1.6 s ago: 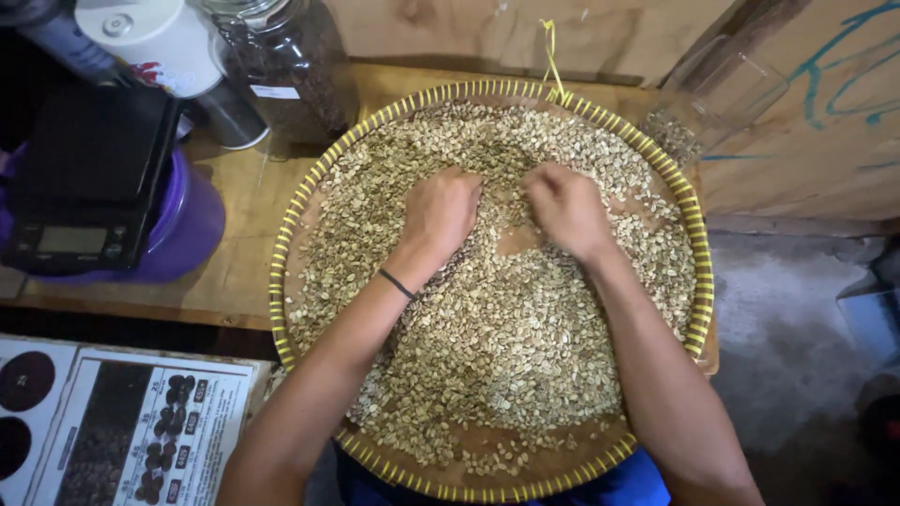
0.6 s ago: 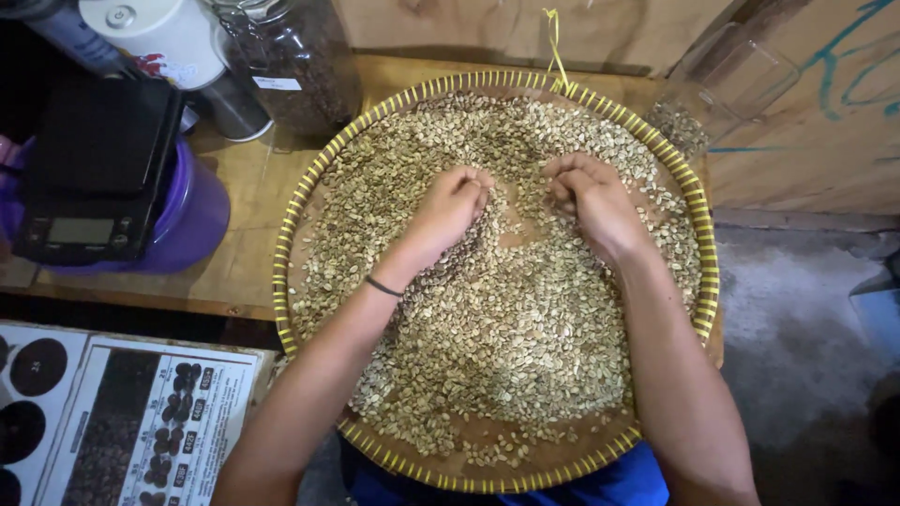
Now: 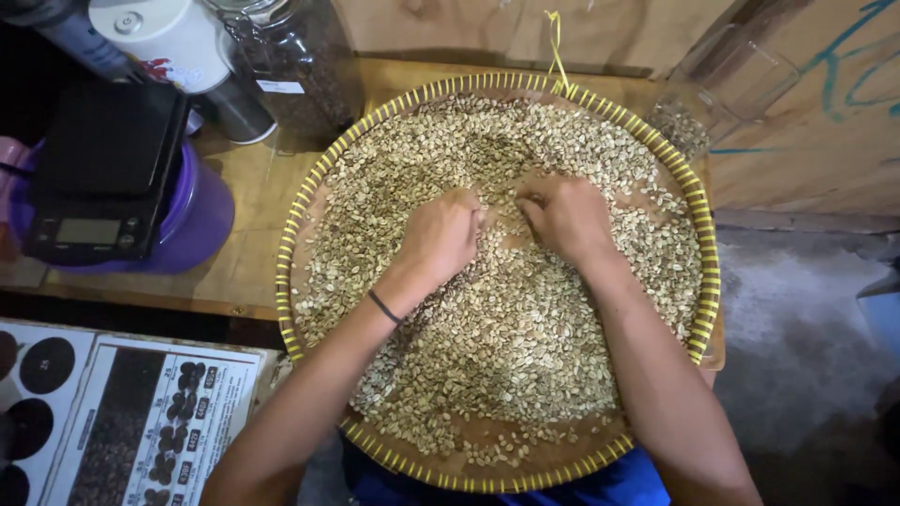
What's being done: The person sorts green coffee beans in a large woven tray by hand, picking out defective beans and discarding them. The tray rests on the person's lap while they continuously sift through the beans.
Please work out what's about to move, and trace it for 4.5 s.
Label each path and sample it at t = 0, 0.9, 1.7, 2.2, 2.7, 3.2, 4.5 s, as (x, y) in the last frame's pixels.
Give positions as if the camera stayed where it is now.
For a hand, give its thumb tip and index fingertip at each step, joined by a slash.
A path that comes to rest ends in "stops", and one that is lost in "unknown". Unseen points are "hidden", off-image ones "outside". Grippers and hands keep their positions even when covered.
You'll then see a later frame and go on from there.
left hand: (479, 223)/(474, 229) (491, 223)/(489, 224) (465, 262)/(473, 252) (468, 247)/(467, 244) (502, 280)/(506, 278) (468, 241)/(474, 242) (455, 236)/(462, 235)
right hand: (519, 212)/(515, 203) (551, 207)/(549, 218) (531, 243)/(535, 241) (523, 214)/(513, 214) (532, 216)/(511, 237) (520, 250)/(515, 245) (474, 248)/(469, 233)

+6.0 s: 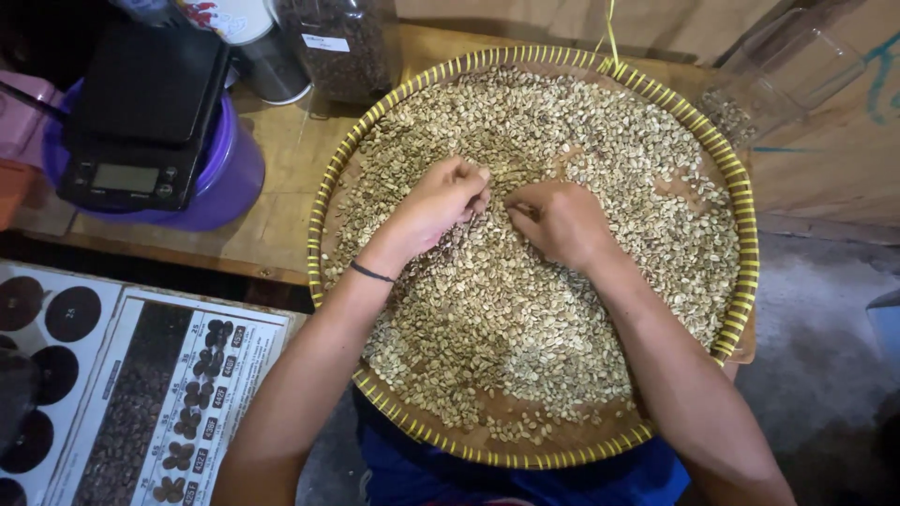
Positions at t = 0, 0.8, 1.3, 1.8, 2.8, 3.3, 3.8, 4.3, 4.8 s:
pile of green coffee beans: (532, 253) (533, 255) (537, 253) (539, 258) (552, 255) (539, 248) (544, 266) (553, 259) (539, 257)
small handful of defective coffee beans: hidden (495, 209) (511, 206) (556, 215) hidden hidden hidden hidden hidden
left hand: (489, 171)/(486, 182) (499, 171)/(520, 185) (488, 155)/(526, 177) (617, 216)/(596, 158) (571, 246)/(555, 185) (553, 238)/(540, 180) (499, 193)/(472, 152) (513, 203)/(497, 153) (554, 210)/(559, 206)
right hand: (512, 224)/(504, 211) (550, 173)/(538, 186) (564, 168)/(539, 164) (524, 210)/(514, 220) (800, 50)/(791, 39) (685, 177)/(686, 146) (489, 213)/(539, 163) (464, 308)/(463, 254) (585, 221)/(591, 210)

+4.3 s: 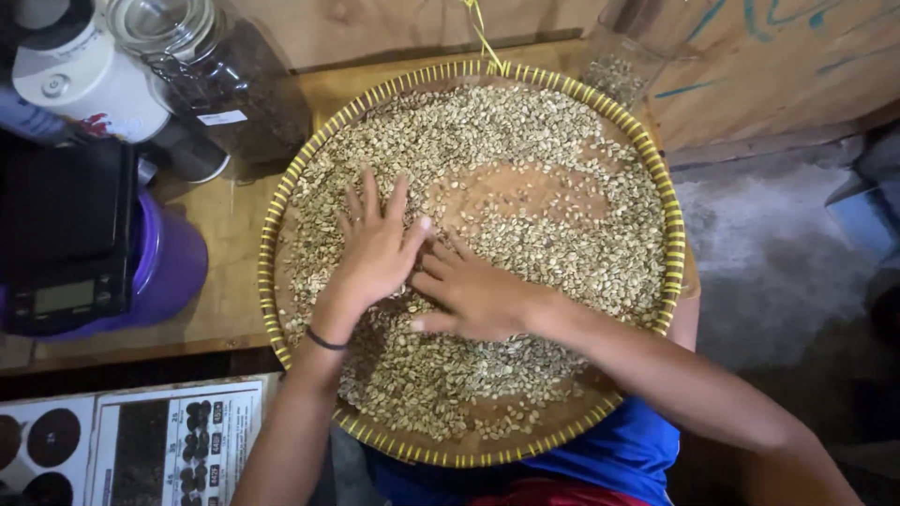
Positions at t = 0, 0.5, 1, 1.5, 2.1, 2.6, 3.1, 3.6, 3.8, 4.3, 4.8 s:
left hand: (427, 216)/(405, 175) (478, 209)/(481, 204) (487, 212)/(484, 205) (485, 213)/(484, 211) (503, 212)/(497, 209) (501, 234)/(509, 228) (508, 227)/(514, 219) (502, 187)/(514, 184) (486, 183)/(502, 191) (504, 213)/(507, 232) (530, 235)/(532, 236)
right hand: (402, 325)/(397, 274) (508, 211)/(511, 200) (527, 196)/(525, 191) (526, 207)/(517, 199) (533, 213)/(534, 204) (528, 229)/(516, 224) (536, 215)/(534, 210) (518, 206)/(506, 200) (522, 209)/(506, 201) (553, 253)/(547, 243) (582, 210)/(583, 197)

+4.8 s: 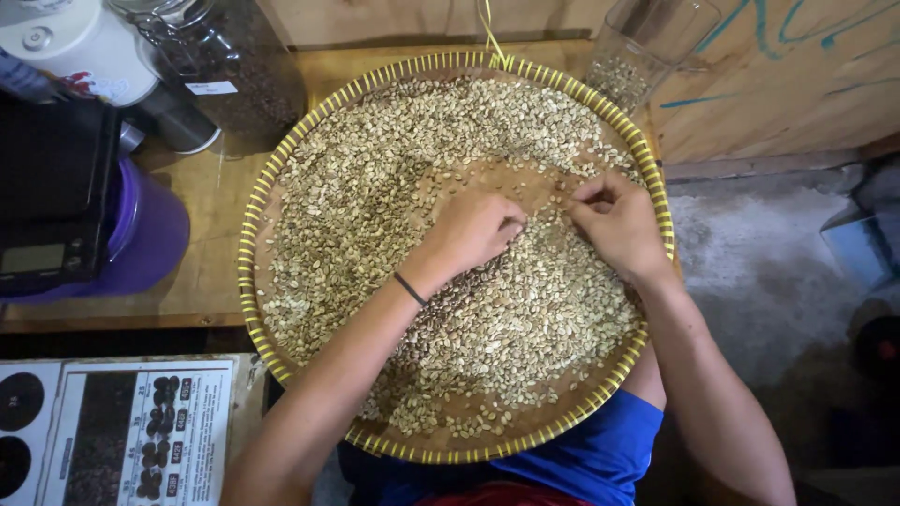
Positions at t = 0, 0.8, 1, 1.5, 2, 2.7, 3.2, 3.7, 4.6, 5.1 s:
left hand: (514, 234)/(516, 235) (454, 203)/(459, 209) (451, 197)/(467, 211) (443, 193)/(448, 210) (454, 218)/(460, 217) (491, 223)/(490, 223) (435, 166)/(447, 179) (471, 213)/(472, 212) (475, 225)/(472, 221) (470, 232)/(462, 230)
right hand: (570, 212)/(571, 199) (543, 218)/(542, 216) (537, 218)/(540, 217) (497, 213)/(482, 207) (507, 242)/(509, 234) (525, 211)/(508, 213) (495, 217)/(488, 206) (485, 223)/(487, 218) (492, 234)/(482, 224) (500, 232)/(500, 224)

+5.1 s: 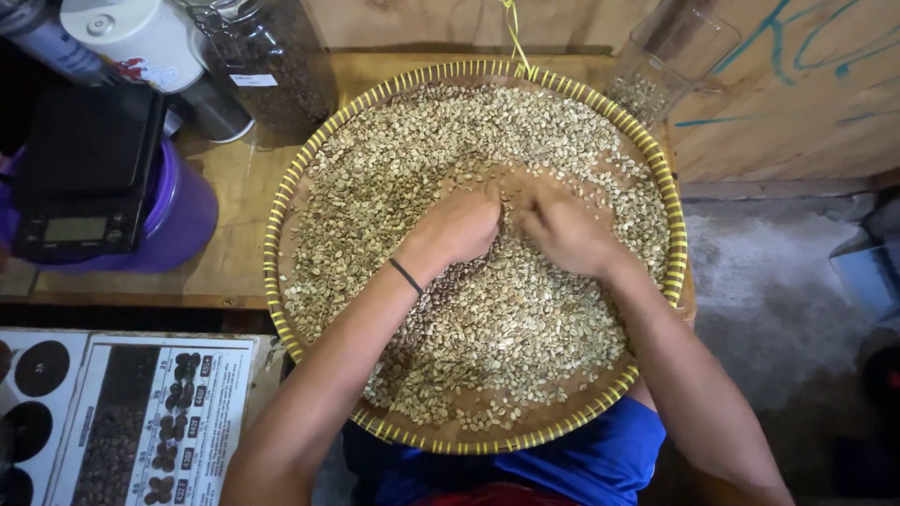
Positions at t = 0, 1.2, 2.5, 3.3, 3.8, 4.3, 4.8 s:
left hand: (493, 232)/(485, 230) (507, 213)/(502, 210) (504, 213)/(510, 208) (492, 187)/(500, 203) (472, 187)/(495, 196) (404, 178)/(425, 183) (390, 172)/(413, 169)
right hand: (521, 234)/(522, 227) (551, 199)/(551, 200) (554, 185)/(547, 182) (513, 218)/(528, 222) (487, 230)/(473, 230) (441, 177)/(440, 140) (443, 288)/(430, 250)

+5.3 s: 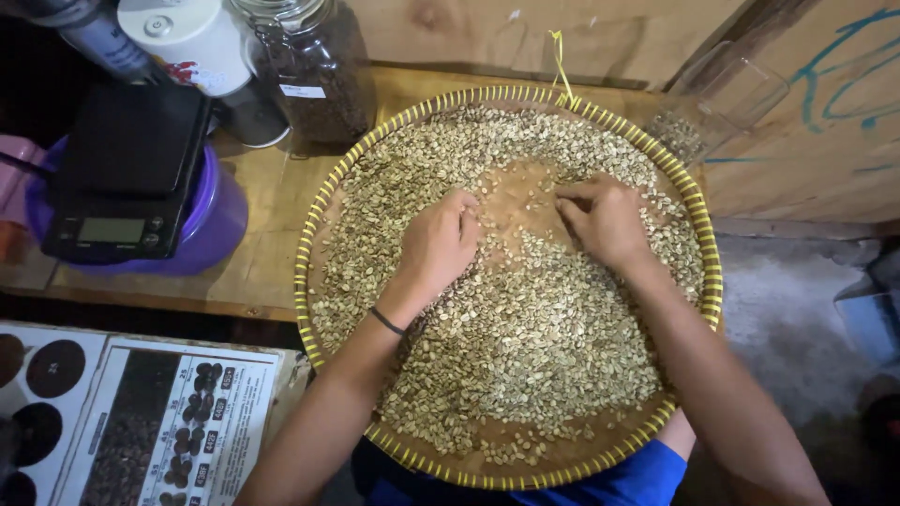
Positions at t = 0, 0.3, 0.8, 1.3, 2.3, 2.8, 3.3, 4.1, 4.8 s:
left hand: (469, 221)/(476, 215) (469, 204)/(478, 198) (469, 208)/(475, 207) (478, 206)/(481, 206) (484, 208)/(489, 203) (490, 207)/(494, 211) (466, 193)/(458, 210) (479, 209)/(480, 209) (478, 199)/(483, 203)
right hand: (560, 211)/(555, 201) (556, 212)/(557, 208) (539, 212)/(539, 205) (526, 206)/(511, 195) (550, 191)/(541, 190) (555, 195)/(537, 193) (507, 227)/(497, 219) (549, 193)/(543, 191) (538, 226)/(541, 227)

